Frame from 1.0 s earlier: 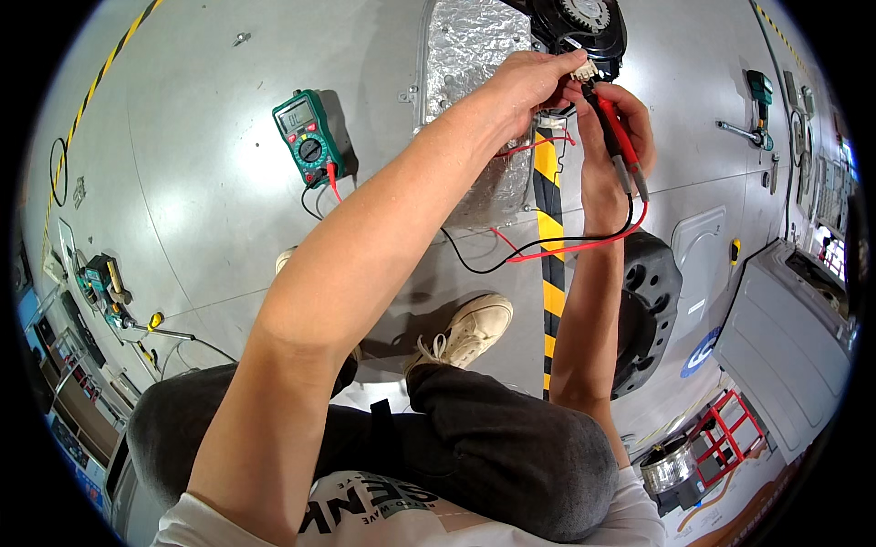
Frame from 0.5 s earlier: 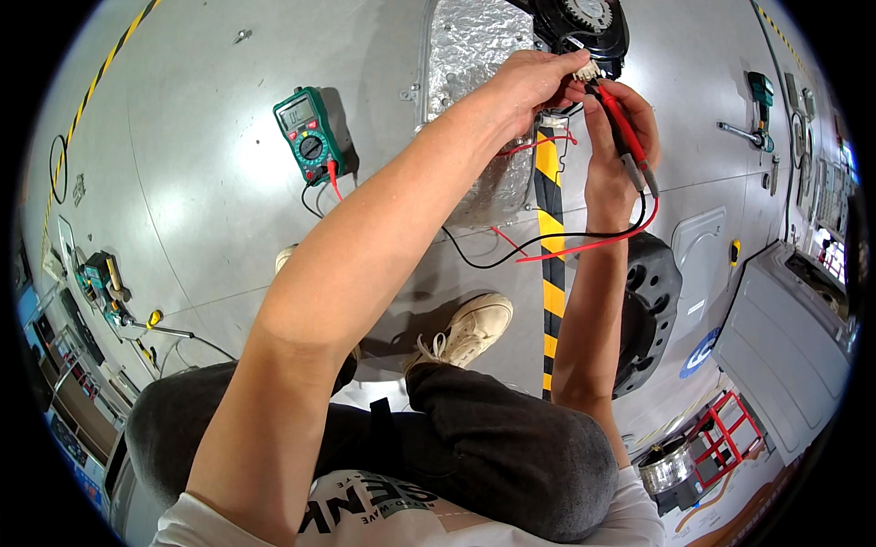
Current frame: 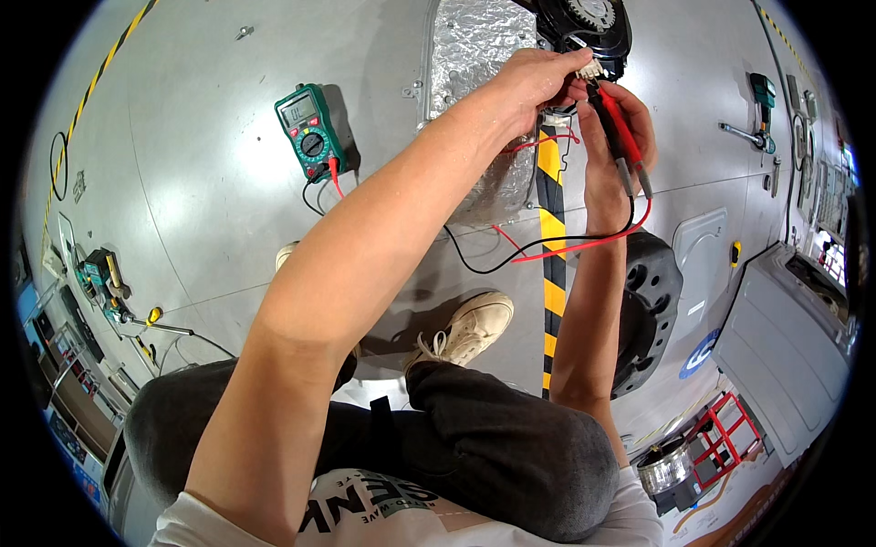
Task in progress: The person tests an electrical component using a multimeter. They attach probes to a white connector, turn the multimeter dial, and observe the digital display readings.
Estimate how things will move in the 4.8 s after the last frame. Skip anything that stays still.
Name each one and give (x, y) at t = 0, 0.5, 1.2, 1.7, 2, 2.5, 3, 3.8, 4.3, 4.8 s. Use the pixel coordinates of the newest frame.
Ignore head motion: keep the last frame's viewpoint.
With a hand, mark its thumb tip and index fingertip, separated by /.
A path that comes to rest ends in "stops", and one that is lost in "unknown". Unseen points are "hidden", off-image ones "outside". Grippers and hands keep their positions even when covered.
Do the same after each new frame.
right hand: (588, 105)/(607, 88) (590, 107)/(609, 89) (590, 104)/(611, 85) (594, 101)/(612, 86) (592, 101)/(612, 85) (594, 99)/(610, 85) (606, 103)/(612, 87) (603, 100)/(614, 86) unknown

